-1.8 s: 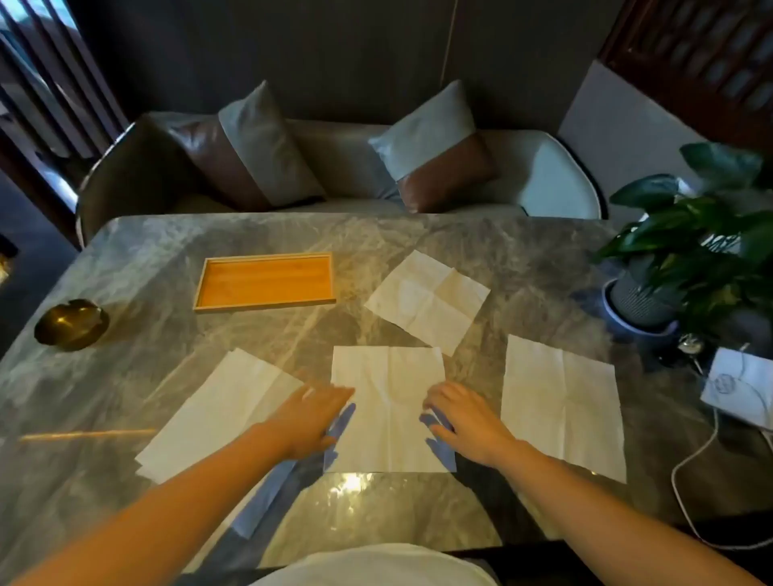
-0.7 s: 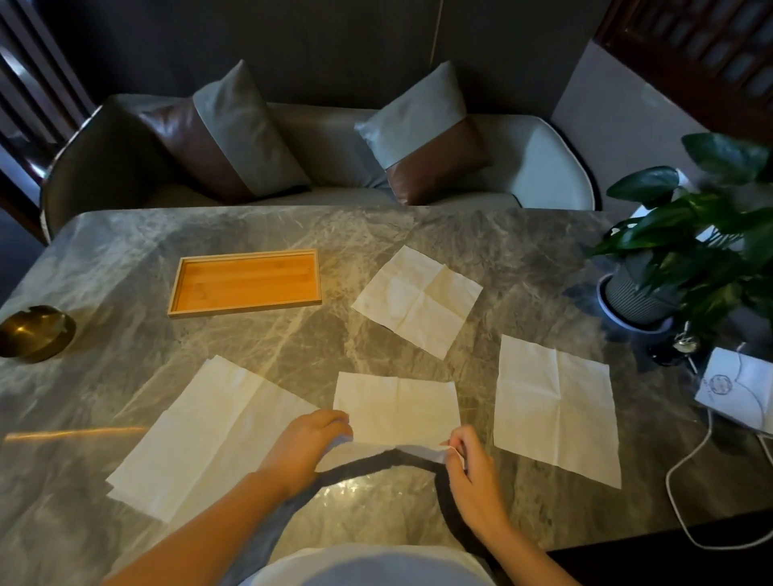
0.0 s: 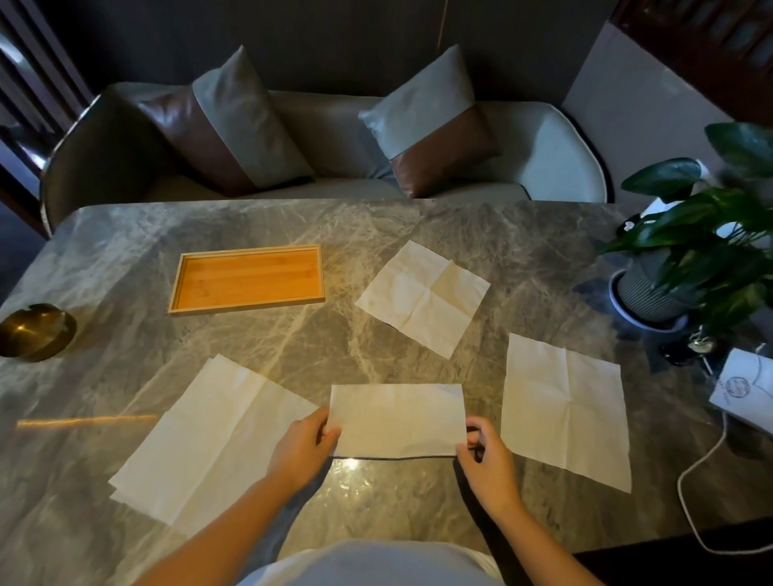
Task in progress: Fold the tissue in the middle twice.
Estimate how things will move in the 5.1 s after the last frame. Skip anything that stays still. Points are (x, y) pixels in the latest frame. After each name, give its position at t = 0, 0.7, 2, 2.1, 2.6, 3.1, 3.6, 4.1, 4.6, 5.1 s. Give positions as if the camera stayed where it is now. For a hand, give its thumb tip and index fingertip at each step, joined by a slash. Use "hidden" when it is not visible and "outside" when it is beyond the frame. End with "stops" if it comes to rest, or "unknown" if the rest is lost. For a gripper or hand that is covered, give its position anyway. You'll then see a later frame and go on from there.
white paper tissue: (397, 420) (398, 430) (392, 424) (393, 425) (397, 447) (400, 449) stops
left hand: (337, 426)/(341, 425) (373, 482)/(391, 451) (372, 447)/(374, 417) (373, 448)/(374, 417) (381, 457)/(386, 410) (384, 465)/(388, 411) (385, 481)/(392, 425) (393, 472)/(396, 424) (382, 466)/(383, 413) (304, 467)/(292, 420)
right hand: (455, 445)/(456, 424) (451, 454)/(463, 450) (389, 464)/(386, 448) (390, 465)/(386, 449) (408, 465)/(402, 442) (415, 466)/(416, 423) (411, 481)/(408, 427) (413, 460)/(414, 415) (435, 459)/(435, 408) (372, 445)/(352, 410)

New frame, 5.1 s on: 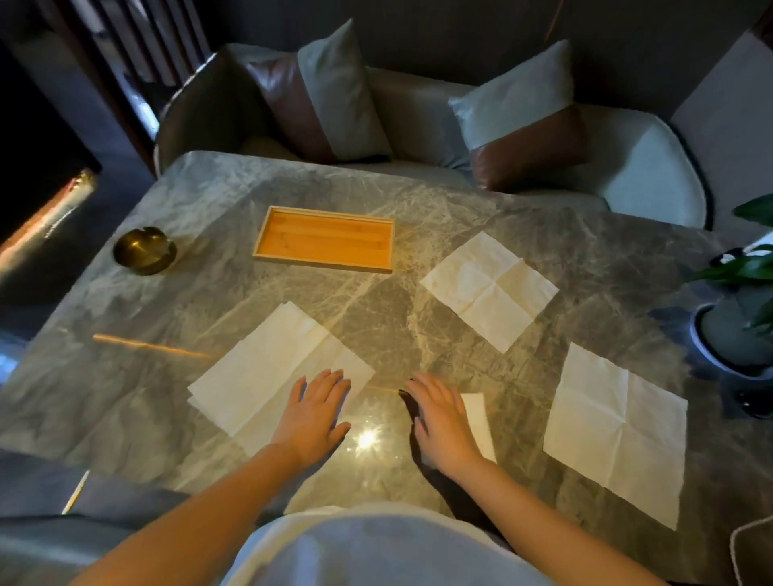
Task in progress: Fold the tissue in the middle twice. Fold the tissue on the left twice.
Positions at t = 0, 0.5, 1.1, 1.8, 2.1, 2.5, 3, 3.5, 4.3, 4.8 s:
white paper tissue: (281, 382) (288, 404) (287, 413) (311, 426) (313, 426) (321, 396) (309, 345) (317, 325) (327, 398) (322, 399)
left hand: (352, 417)/(348, 374) (282, 453)/(263, 415) (272, 463)/(250, 420) (244, 420)/(238, 427) (250, 401)/(250, 403) (272, 373)/(273, 376) (250, 326)/(259, 318) (242, 346)/(249, 349) (270, 420)/(258, 394) (267, 428)/(253, 401)
right hand: (418, 414)/(405, 377) (357, 414)/(343, 376) (352, 423)/(357, 422) (350, 381)/(358, 386) (357, 372)/(357, 376) (361, 363)/(369, 344) (368, 323)/(364, 313) (378, 329)/(375, 320) (391, 391)/(389, 392) (385, 391)/(385, 364)

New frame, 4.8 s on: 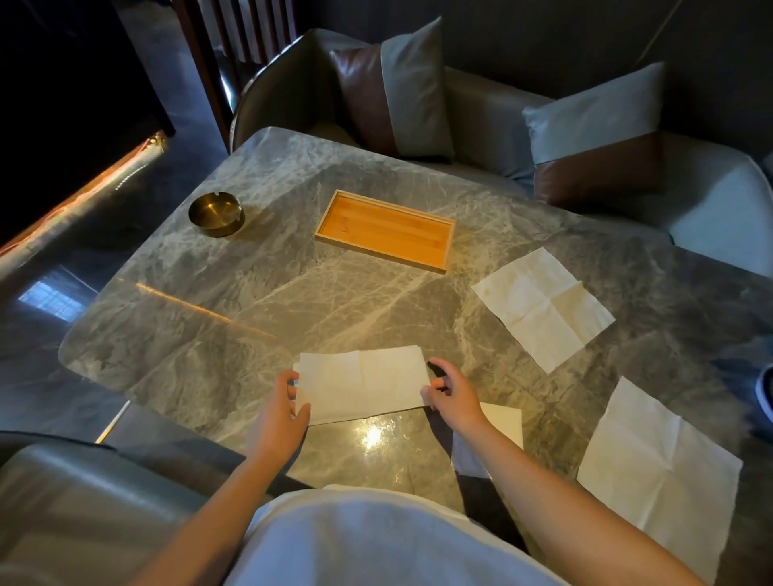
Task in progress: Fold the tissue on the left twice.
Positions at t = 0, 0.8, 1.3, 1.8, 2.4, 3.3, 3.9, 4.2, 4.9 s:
white paper tissue: (362, 384) (360, 384) (359, 382) (363, 365) (361, 382) (369, 401) (370, 405) (370, 404) (371, 411)
left hand: (306, 402)/(296, 374) (317, 424)/(295, 377) (331, 419)/(342, 388) (357, 435)/(343, 387) (316, 415)/(345, 395) (340, 414)/(346, 400) (341, 415)/(339, 378) (348, 423)/(351, 383) (350, 414)/(331, 399)
right hand: (424, 388)/(427, 361) (417, 388)/(407, 375) (387, 402)/(385, 382) (374, 421)/(366, 393) (391, 421)/(388, 421) (396, 416)/(408, 427) (397, 412)/(405, 380) (406, 419)/(390, 383) (405, 405)/(406, 390)

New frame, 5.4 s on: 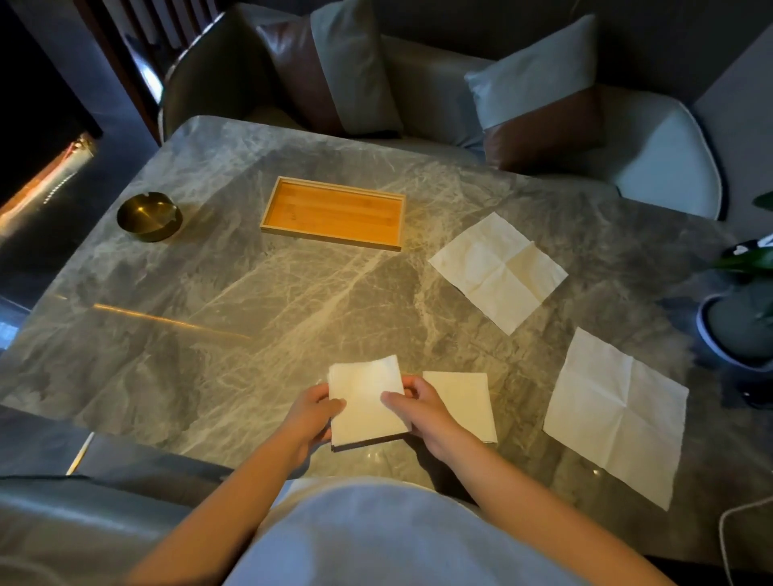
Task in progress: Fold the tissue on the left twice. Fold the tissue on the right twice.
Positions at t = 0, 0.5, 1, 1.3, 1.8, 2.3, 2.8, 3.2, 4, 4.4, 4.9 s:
white paper tissue: (367, 401) (454, 401) stops
white paper tissue: (620, 411) (620, 411) (620, 411) (620, 411) (620, 411) (620, 411) (620, 411) (620, 411) (595, 423) (598, 412) (589, 403)
left hand: (341, 405)/(351, 394) (422, 397)/(434, 392) (422, 401)/(428, 400) (427, 403)/(429, 392) (449, 414)/(452, 373) (442, 425)/(448, 383) (506, 435)/(517, 394) (559, 456)/(576, 430) (581, 457)/(559, 432) (569, 466)/(567, 417) (556, 422)/(563, 417)
right hand: (382, 395)/(388, 386) (483, 398)/(476, 401) (486, 404)/(487, 407) (485, 403)/(488, 403) (469, 414)/(468, 380) (467, 424)/(473, 384) (539, 450)/(546, 416) (631, 505)/(637, 472) (640, 471)/(632, 467) (664, 454)/(652, 453) (656, 452)/(648, 433)

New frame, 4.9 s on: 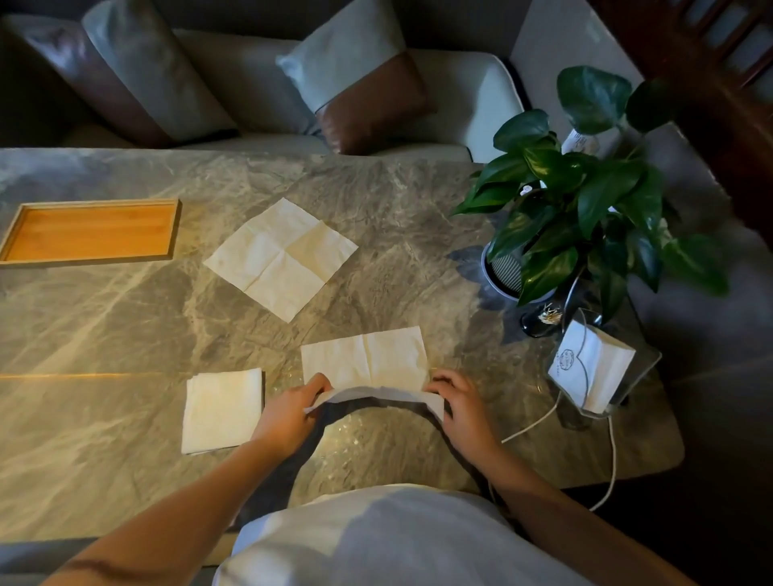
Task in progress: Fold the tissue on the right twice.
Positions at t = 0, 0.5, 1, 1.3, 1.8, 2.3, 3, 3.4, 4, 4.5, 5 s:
white paper tissue: (370, 372) (374, 377) (376, 381) (380, 381) (376, 383) (377, 382) (379, 367) (391, 375) (387, 378) (386, 389) (386, 395)
left hand: (324, 401)/(329, 394) (313, 397)/(311, 394) (315, 395)/(312, 379) (317, 396)/(314, 378) (318, 402)/(315, 380) (354, 399)/(353, 363) (357, 401)/(369, 372) (352, 417)/(372, 391) (353, 382)/(360, 386) (350, 400)/(350, 401) (351, 400)/(345, 384)
right hand: (433, 404)/(426, 388) (439, 391)/(449, 410) (439, 392)/(450, 411) (436, 393)/(445, 409) (438, 403)/(447, 411) (404, 399)/(400, 364) (417, 421)/(406, 394) (402, 415)/(404, 417) (394, 418)/(402, 390) (405, 401)/(405, 391) (414, 394)/(422, 376)

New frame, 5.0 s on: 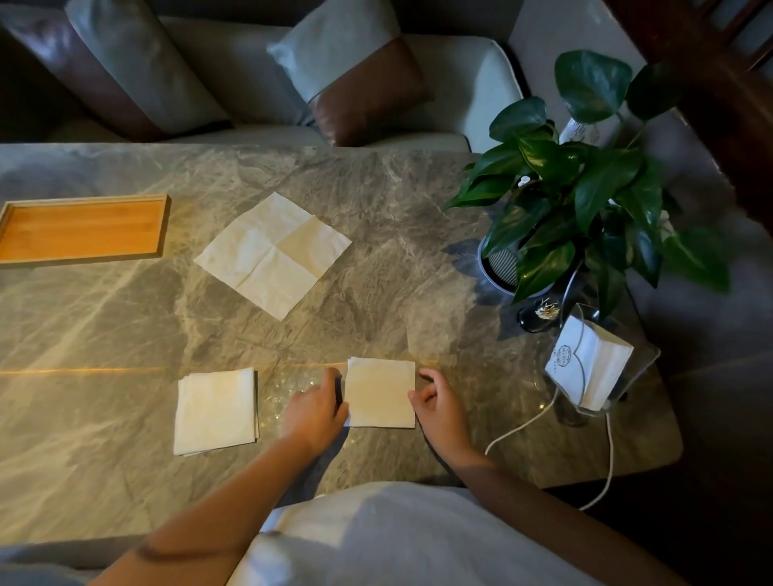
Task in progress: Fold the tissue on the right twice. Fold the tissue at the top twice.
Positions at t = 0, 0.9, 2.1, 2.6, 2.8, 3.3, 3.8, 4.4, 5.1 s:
white paper tissue: (380, 393) (378, 394) (378, 391) (307, 414) (280, 418) (216, 418) (216, 409) (214, 407) (220, 408)
left hand: (344, 399)/(339, 382) (359, 418)/(359, 375) (353, 416)/(352, 415) (297, 413)/(301, 412) (266, 410)/(266, 406) (188, 414)/(187, 404) (179, 406)/(178, 379) (182, 411)/(175, 375) (202, 436)/(198, 381)
right hand: (409, 392)/(417, 374) (389, 416)/(386, 370) (383, 420)/(390, 371) (308, 403)/(294, 339) (277, 405)/(275, 401) (235, 398)/(232, 400) (247, 393)/(249, 389) (242, 392)/(260, 373) (247, 422)/(249, 371)

